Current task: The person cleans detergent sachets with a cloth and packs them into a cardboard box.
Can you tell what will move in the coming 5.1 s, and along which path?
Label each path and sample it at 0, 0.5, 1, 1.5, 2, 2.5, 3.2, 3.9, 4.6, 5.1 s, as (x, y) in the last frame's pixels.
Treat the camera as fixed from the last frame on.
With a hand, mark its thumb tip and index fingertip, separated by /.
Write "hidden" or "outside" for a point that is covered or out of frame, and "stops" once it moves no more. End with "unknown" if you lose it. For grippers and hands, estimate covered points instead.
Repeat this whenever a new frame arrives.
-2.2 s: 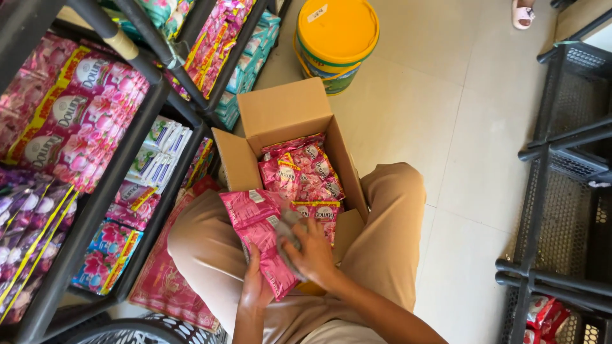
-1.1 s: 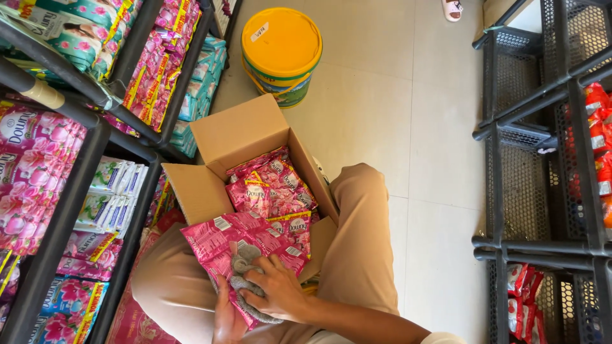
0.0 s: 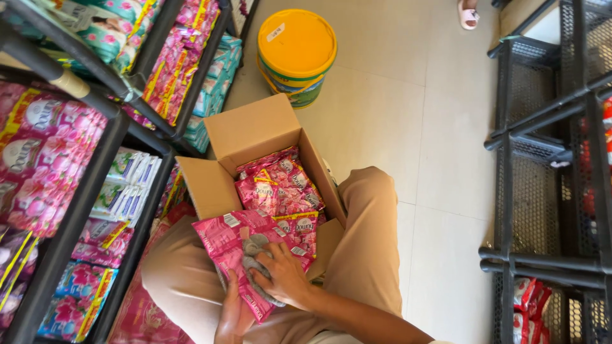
pink detergent sachet strip: (241, 250) (245, 249) (245, 256) (244, 249) (242, 248) (248, 254) (249, 256) (256, 250) (250, 248) (262, 253)
grey cloth: (256, 262) (249, 281) (264, 246) (265, 250) (261, 257) (273, 248) (279, 246) (266, 246) (260, 250) (258, 242)
left hand: (229, 272)/(254, 259) (234, 271)/(259, 260) (242, 269)/(265, 250) (243, 267)/(266, 253) (241, 270)/(263, 254) (245, 269)/(268, 255) (245, 269)/(267, 251) (260, 264)/(285, 250) (252, 253)/(272, 242) (280, 277)/(275, 260)
right hand: (253, 274)/(256, 259) (250, 288)/(252, 270) (264, 255)/(267, 240) (260, 263)/(265, 249) (256, 272)/(260, 256) (270, 255)/(275, 243) (275, 254)/(279, 240) (263, 259)/(266, 246) (260, 264)/(261, 250) (256, 245)/(257, 232)

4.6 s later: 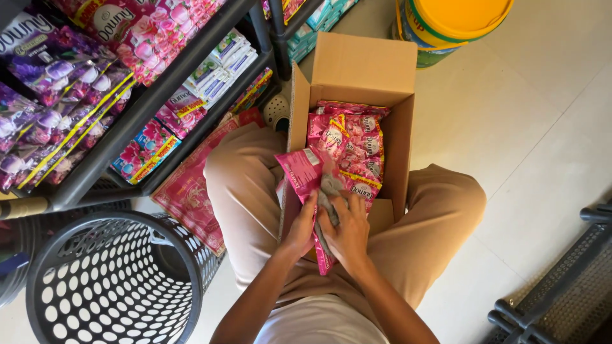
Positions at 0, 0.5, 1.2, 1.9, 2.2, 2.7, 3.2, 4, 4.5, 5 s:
pink detergent sachet strip: (310, 189) (310, 196) (336, 210) (329, 198) (324, 192) (334, 194) (332, 202) (327, 201) (325, 207) (298, 200)
grey cloth: (328, 199) (327, 189) (373, 182) (344, 186) (335, 203) (351, 175) (349, 177) (343, 176) (347, 166) (308, 203)
left hand: (311, 194)/(331, 194) (317, 226)/(318, 209) (334, 240)/(346, 222) (315, 206)/(336, 201) (315, 210)/(327, 201) (335, 222)/(342, 206) (330, 218)/(341, 199) (321, 209)/(326, 188) (310, 203)/(316, 177) (268, 192)/(281, 170)
right hand: (322, 211)/(328, 199) (324, 191)/(329, 179) (365, 180)/(369, 174) (339, 194)/(346, 187) (331, 205)/(340, 196) (350, 185)/(354, 181) (350, 181)/(356, 173) (342, 181)/(350, 172) (342, 171)/(349, 166) (303, 206)/(312, 195)

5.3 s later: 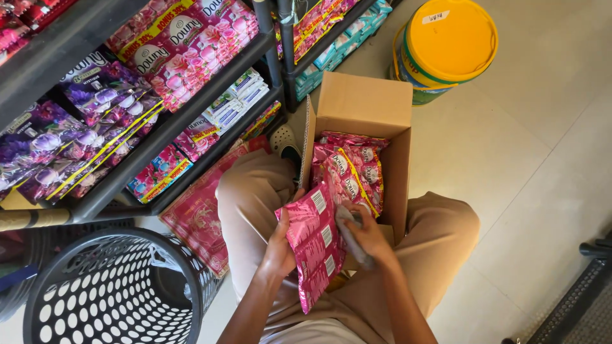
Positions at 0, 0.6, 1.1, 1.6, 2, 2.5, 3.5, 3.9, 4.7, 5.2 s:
pink detergent sachet strip: (316, 234) (334, 209) (356, 190) (330, 211) (328, 210) (311, 190) (324, 201) (314, 201) (317, 196) (319, 206)
grey cloth: (350, 231) (396, 262) (410, 240) (318, 289) (307, 297) (368, 273) (345, 205) (337, 203) (336, 223) (338, 210)
left hand: (282, 210)/(300, 193) (291, 171)/(325, 167) (309, 182)/(313, 171) (310, 215)/(309, 196) (328, 214)/(312, 186) (300, 181)/(319, 178) (323, 221)/(336, 215) (309, 222)/(324, 214) (312, 222)/(330, 219) (316, 224)/(337, 219)
right hand: (349, 220)/(351, 207) (384, 233)/(381, 213) (391, 238)/(394, 208) (317, 300)/(312, 250) (307, 310)/(294, 260) (368, 276)/(360, 246) (347, 205)/(350, 196) (335, 208)/(338, 194) (331, 229)/(334, 214) (336, 213)/(342, 200)

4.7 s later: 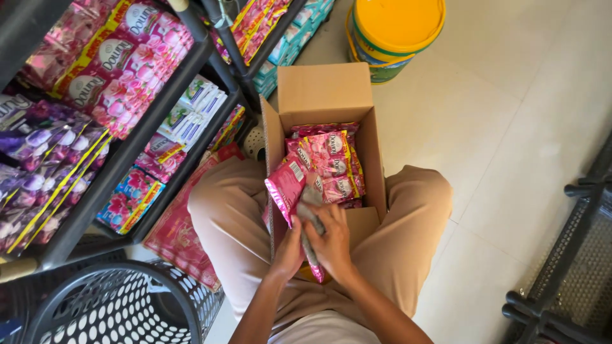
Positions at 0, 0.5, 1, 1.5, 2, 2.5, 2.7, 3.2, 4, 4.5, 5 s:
pink detergent sachet strip: (292, 191) (294, 201) (301, 205) (298, 208) (291, 208) (287, 201) (294, 210) (292, 191) (284, 182) stops
grey cloth: (310, 215) (311, 202) (323, 194) (319, 208) (334, 214) (327, 222) (329, 204) (325, 219) (315, 228) (315, 225) (313, 222)
left hand: (289, 218)/(309, 212) (292, 219)/(315, 210) (292, 216)/(316, 211) (322, 237)/(330, 231) (320, 231)/(337, 223) (318, 234)/(324, 223) (323, 251)/(332, 243) (319, 233)/(323, 234) (299, 223)/(306, 214) stops
right hand: (306, 222)/(305, 206) (309, 205)/(312, 192) (322, 194)/(326, 183) (318, 207)/(324, 199) (332, 219)/(336, 204) (326, 226)/(328, 212) (329, 209)/(330, 194) (324, 217)/(327, 205) (313, 232)/(315, 216) (307, 238)/(308, 222) (307, 232)/(306, 213)

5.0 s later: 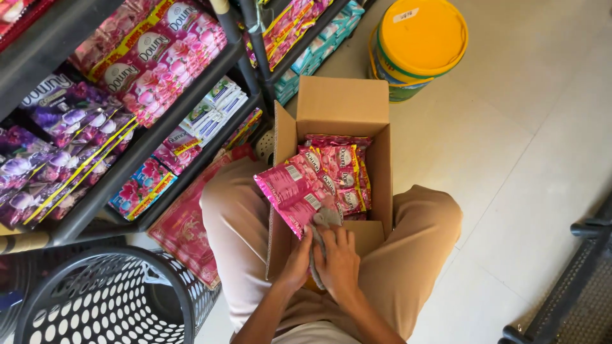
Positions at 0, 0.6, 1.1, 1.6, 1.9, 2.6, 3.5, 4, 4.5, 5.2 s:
pink detergent sachet strip: (296, 191) (306, 207) (318, 198) (315, 208) (310, 202) (316, 215) (294, 199) (290, 198) (293, 202) (298, 206)
grey cloth: (323, 234) (335, 212) (332, 231) (336, 203) (327, 217) (329, 223) (305, 235) (303, 238) (318, 221) (322, 227)
left hand: (304, 231)/(319, 228) (321, 243)/(327, 241) (324, 218)/(313, 201) (320, 232)/(327, 223) (314, 229)/(325, 221) (317, 234)/(324, 224) (280, 219)/(293, 214) (278, 221)/(289, 216) (289, 230)/(303, 222) (296, 231)/(308, 221)
right hand: (316, 244)/(317, 224) (337, 216)/(340, 207) (332, 225)/(334, 215) (336, 203)/(339, 193) (323, 223)/(322, 212) (327, 217)/(330, 208) (301, 234)/(301, 222) (297, 239)/(299, 228) (313, 224)/(314, 215) (318, 228)/(319, 217)

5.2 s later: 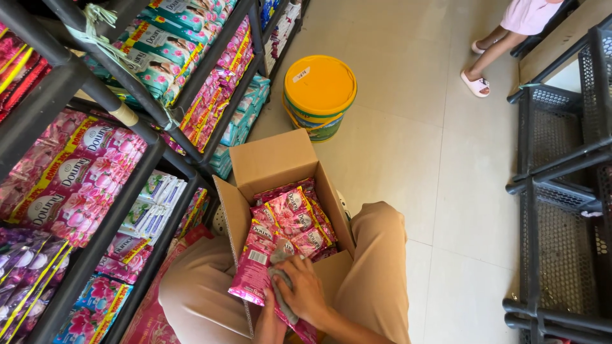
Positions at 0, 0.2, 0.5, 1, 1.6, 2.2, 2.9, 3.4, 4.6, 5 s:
grey cloth: (280, 277) (276, 286) (276, 279) (275, 286) (275, 292) (274, 306) (282, 283) (284, 277) (273, 305) (279, 310)
left hand: (265, 291)/(276, 276) (260, 288)/(280, 277) (261, 290)/(277, 278) (262, 287)/(273, 274) (271, 287)/(287, 276) (261, 294)/(291, 283) (267, 298)/(285, 280) (266, 294)/(275, 284) (246, 289)/(268, 277) (250, 289)/(267, 283)
right hand: (276, 280)/(274, 269) (272, 288)/(270, 276) (274, 287)/(271, 275) (271, 288)/(270, 275) (271, 293)/(270, 275) (269, 307)/(264, 290) (278, 280)/(276, 267) (282, 277)/(282, 264) (270, 307)/(267, 291) (272, 308)/(272, 293)

